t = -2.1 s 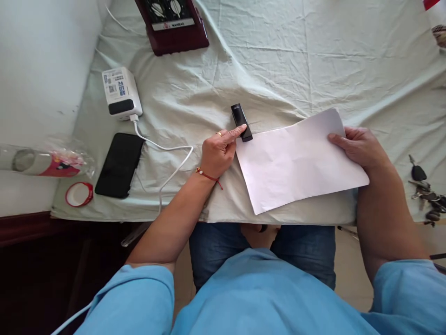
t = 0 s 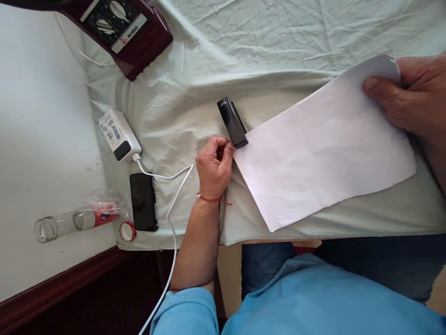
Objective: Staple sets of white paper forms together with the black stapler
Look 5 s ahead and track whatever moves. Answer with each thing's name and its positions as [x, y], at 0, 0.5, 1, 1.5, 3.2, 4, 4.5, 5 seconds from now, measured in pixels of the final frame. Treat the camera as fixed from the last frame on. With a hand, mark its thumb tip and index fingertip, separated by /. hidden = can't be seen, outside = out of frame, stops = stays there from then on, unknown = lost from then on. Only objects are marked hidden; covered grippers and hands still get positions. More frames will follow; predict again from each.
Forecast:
stack of white paper forms: [324, 149] [323, 154] [326, 152] [325, 165] [329, 168] [324, 161] [321, 167] [327, 172]
left hand: [231, 144]/[230, 151] [231, 148]/[236, 152] [234, 148]/[232, 155] [243, 156]/[231, 170] [249, 170]/[233, 178] unknown
right hand: [362, 89]/[377, 99] [355, 93]/[354, 99] [356, 88]/[354, 96] [351, 103]/[359, 110] [355, 105]/[353, 107] [352, 101]/[354, 105] [353, 108]/[360, 112] [352, 115]/[359, 116]

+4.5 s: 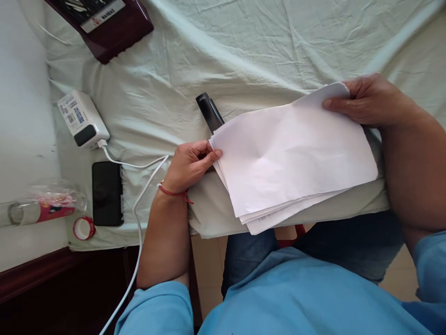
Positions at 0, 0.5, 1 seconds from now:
left hand: [224, 153]/[211, 163] [218, 163]/[214, 145] [223, 158]/[211, 146]
right hand: [319, 108]/[324, 112] [318, 114]/[324, 116] [313, 119]/[328, 122]

